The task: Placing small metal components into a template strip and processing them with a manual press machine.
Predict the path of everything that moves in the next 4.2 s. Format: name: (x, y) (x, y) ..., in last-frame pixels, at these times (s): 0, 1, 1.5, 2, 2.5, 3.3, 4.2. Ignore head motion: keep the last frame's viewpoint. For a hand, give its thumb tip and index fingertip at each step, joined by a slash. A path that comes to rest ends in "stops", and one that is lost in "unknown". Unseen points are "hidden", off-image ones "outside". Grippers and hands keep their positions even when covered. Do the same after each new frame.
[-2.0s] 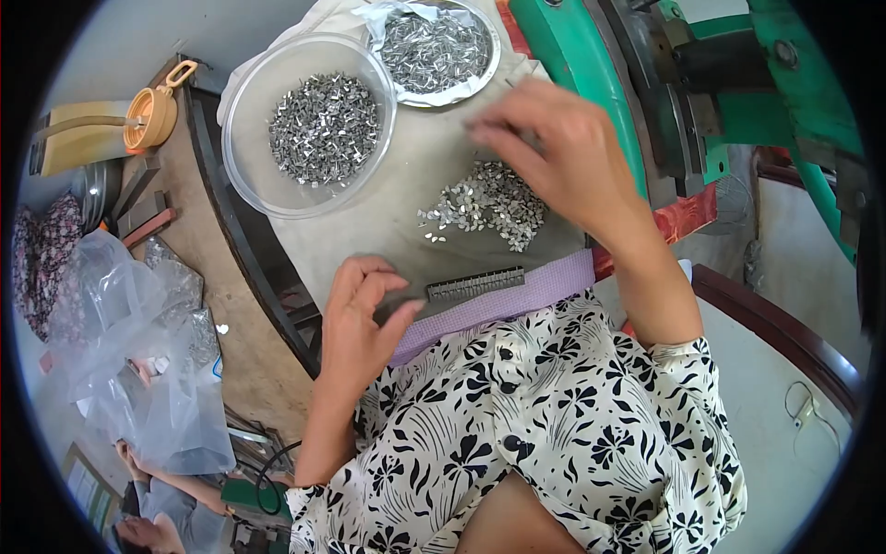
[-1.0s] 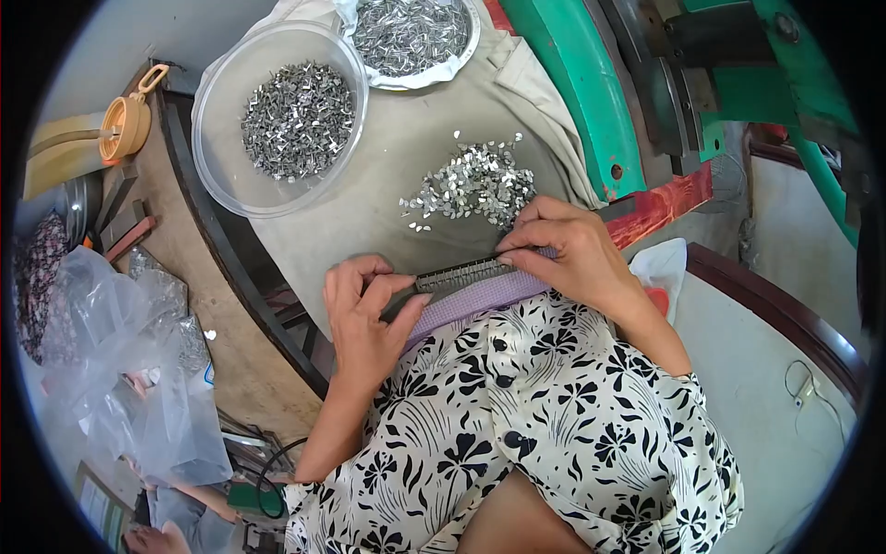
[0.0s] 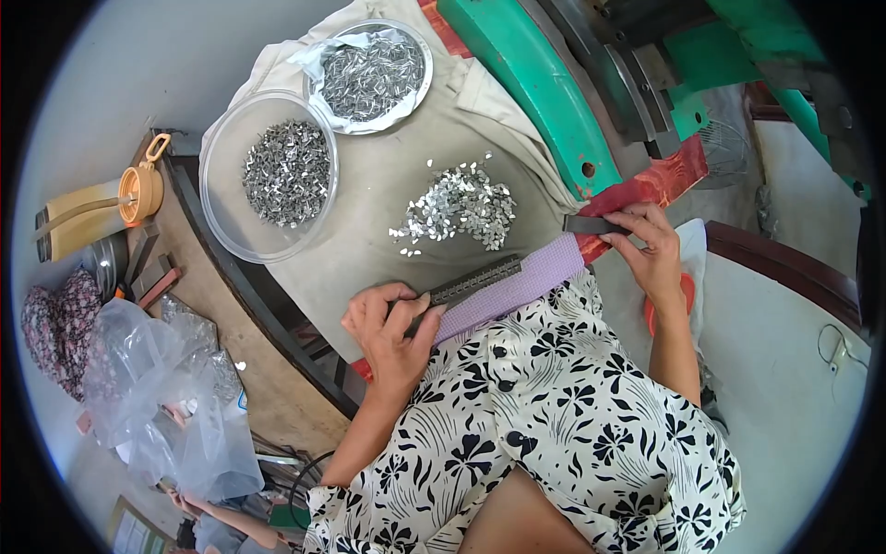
dark slotted metal template strip: (471, 281) (468, 282) (448, 291) (454, 282) (468, 284) (562, 231) (662, 168)
flat metal cover bar: (595, 224) (536, 255) (473, 279) (462, 291) (472, 280) (563, 224) (667, 165)
left hand: (436, 312)/(424, 305) (441, 309)/(429, 300) (436, 314)/(419, 298) (430, 301)/(419, 303) (436, 311)/(424, 306) (502, 244)/(517, 213) (631, 130)/(650, 117)
right hand: (606, 240)/(609, 216) (559, 266)/(559, 239) (513, 281)/(500, 257) (500, 293)/(483, 271) (519, 282)/(516, 257) (601, 245)/(614, 223) (670, 211)/(685, 201)

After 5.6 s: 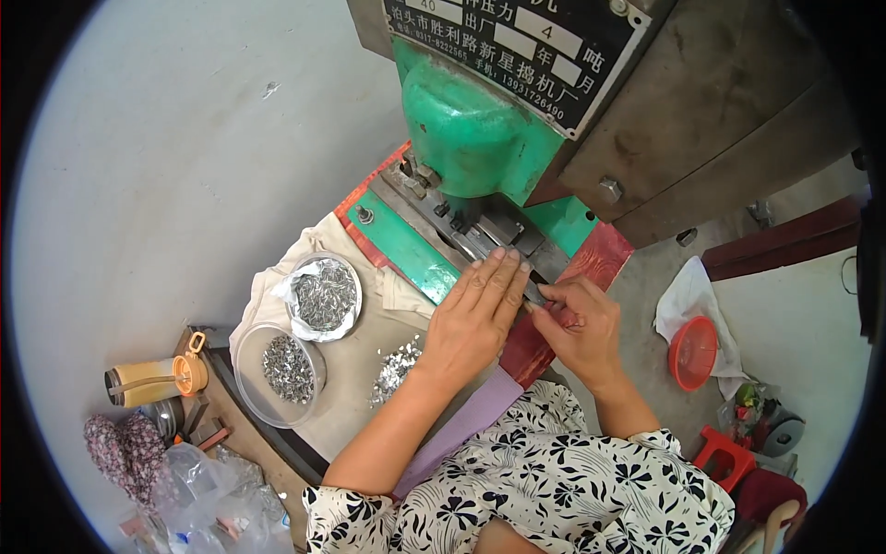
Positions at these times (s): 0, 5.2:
dark slotted metal template strip: (527, 289) (496, 250)
flat metal cover bar: (530, 288) (499, 246)
left hand: (506, 307)/(520, 266) (349, 225)/(346, 221)

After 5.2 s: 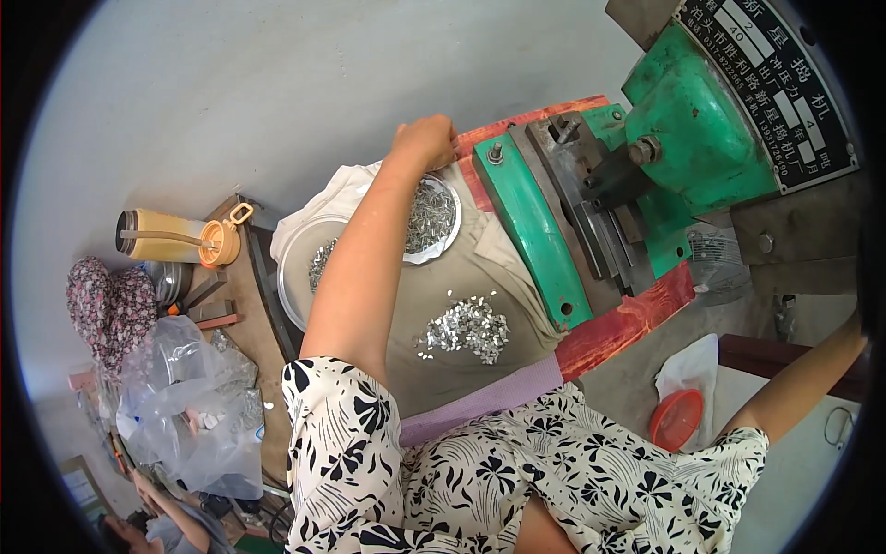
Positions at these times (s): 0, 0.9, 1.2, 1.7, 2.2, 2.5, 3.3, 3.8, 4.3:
left hand: (453, 158)/(451, 153) (454, 161)/(454, 154) (457, 154)/(447, 145) (599, 338)/(598, 332) (588, 319)/(586, 319) (590, 311)/(593, 312) (579, 305)/(584, 303) (586, 308)/(591, 305) (589, 312)/(596, 308)

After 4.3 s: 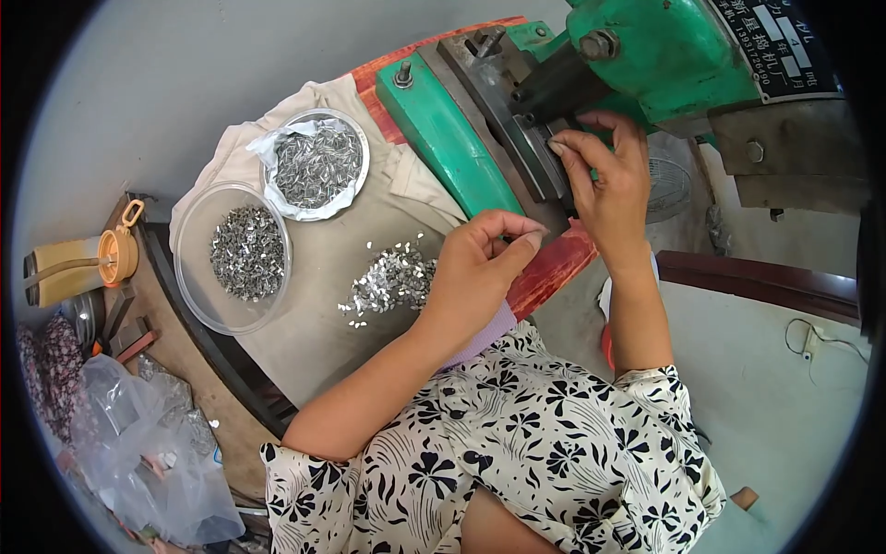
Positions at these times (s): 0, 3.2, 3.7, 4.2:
dark slotted metal template strip: (541, 157) hidden (514, 134) (535, 166)
flat metal cover bar: (544, 154) hidden (517, 130) (540, 163)

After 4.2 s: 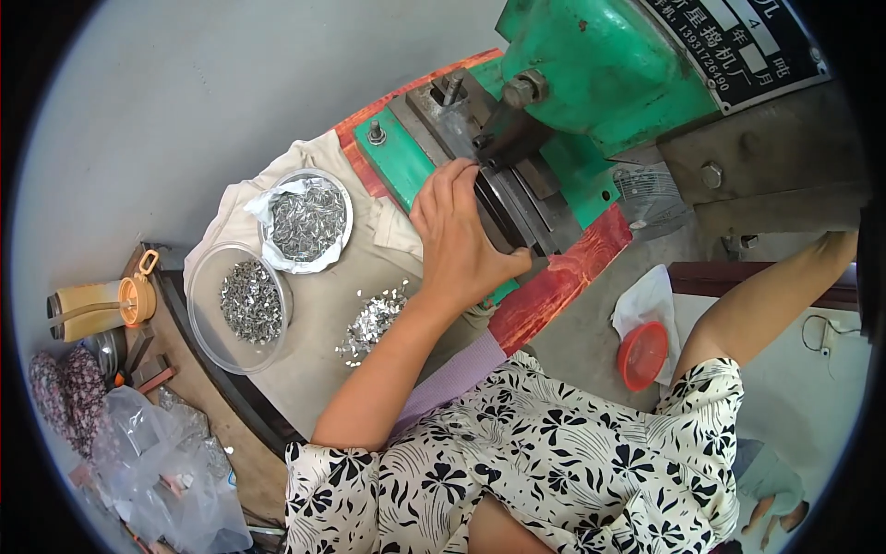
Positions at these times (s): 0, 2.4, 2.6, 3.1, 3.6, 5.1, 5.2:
dark slotted metal template strip: (512, 208) (540, 222) (578, 255) (379, 326) (205, 282) (370, 397) (370, 397)
flat metal cover bar: (515, 205) (541, 220) (577, 254) (383, 319) (299, 299) (484, 317) (484, 317)
left hand: (514, 250)/(472, 167) outside/(455, 548) (476, 376)/(482, 344) (341, 329)/(357, 308) (221, 312)/(207, 288) (360, 383)/(355, 378) (361, 384)/(355, 380)

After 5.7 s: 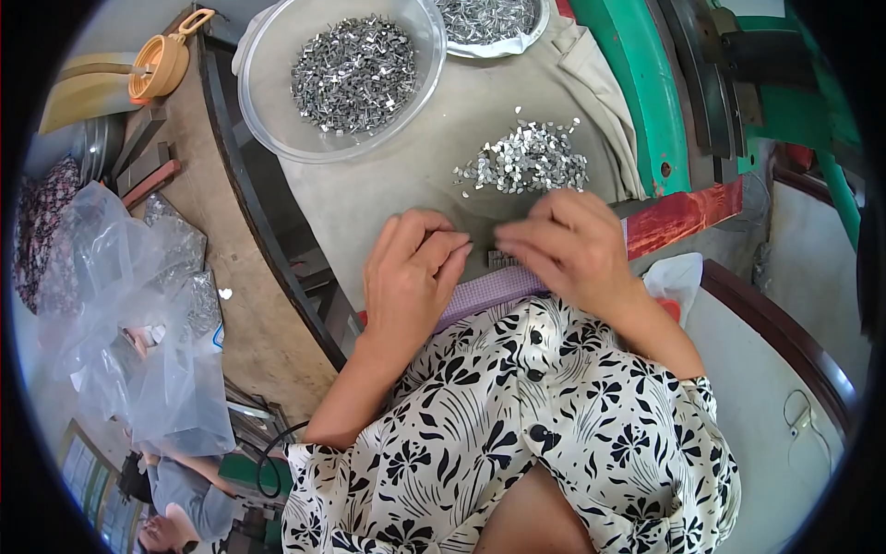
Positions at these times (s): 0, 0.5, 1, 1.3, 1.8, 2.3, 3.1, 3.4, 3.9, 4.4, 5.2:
dark slotted metal template strip: (504, 258) (504, 258) (526, 251) (516, 252) (516, 255) (520, 255) (529, 255) (522, 259) (516, 260) (530, 258) (536, 251)
left hand: (459, 250)/(457, 243) (455, 257)/(456, 246) (483, 270)/(482, 254) (481, 278)/(476, 253) (481, 276)/(485, 264) (489, 279)/(487, 256) (494, 277)/(497, 248) (484, 283)/(482, 262) (478, 284)/(481, 268) (496, 276)/(497, 260) (492, 280)/(490, 257)
right hand: (514, 250)/(508, 231) (486, 207)/(485, 196) (523, 268)/(525, 252) (514, 270)/(513, 256) (514, 212)/(505, 194) (502, 209)/(504, 196) (520, 207)/(525, 195) (511, 210)/(514, 195) (504, 216)/(504, 201) (511, 221)/(514, 205) (525, 274)/(524, 261)

